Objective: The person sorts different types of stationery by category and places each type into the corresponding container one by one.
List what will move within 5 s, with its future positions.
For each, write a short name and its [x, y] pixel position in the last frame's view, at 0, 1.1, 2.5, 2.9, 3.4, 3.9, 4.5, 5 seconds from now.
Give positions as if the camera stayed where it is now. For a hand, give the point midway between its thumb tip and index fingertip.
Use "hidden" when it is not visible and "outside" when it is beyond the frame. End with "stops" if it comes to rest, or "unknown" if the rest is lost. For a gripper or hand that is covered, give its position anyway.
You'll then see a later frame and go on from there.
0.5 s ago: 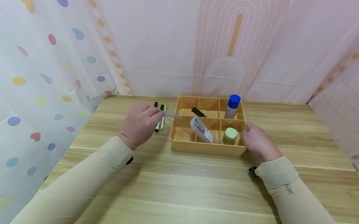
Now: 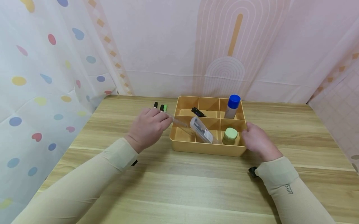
clear plastic ruler: [177, 122] [181, 127] [184, 130] [185, 131] [185, 132] [184, 130] [178, 125] [178, 125]
left hand: [161, 119] [166, 125] [169, 130] [170, 130] [170, 129] [169, 125] [152, 108] [143, 104]

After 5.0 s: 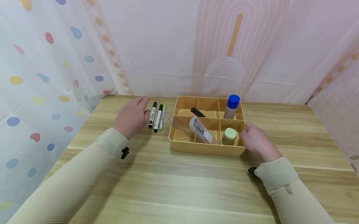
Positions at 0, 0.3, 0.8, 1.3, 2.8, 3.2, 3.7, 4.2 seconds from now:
slim white marker with black cap: [153, 115] [153, 115] [153, 115] [153, 111] [153, 111] [153, 110] [153, 107] [156, 101]
left hand: [142, 104] [139, 106] [143, 111] [146, 113] [144, 116] [143, 116] [143, 114] [144, 107]

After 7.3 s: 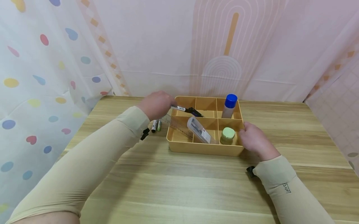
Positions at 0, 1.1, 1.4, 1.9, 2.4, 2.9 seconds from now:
left hand: [165, 108] [170, 115] [170, 115] [170, 114] [171, 109] unknown

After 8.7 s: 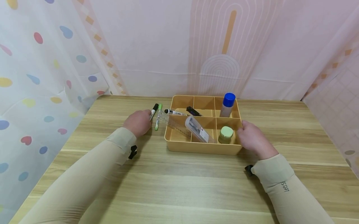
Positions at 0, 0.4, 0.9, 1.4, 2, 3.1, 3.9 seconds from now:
thick white marker with black cap: [152, 113] [151, 110] [151, 105] [153, 100] [160, 96] [172, 98] hidden
left hand: [141, 121] [141, 119] [139, 113] [142, 106] [147, 101] [157, 101] unknown

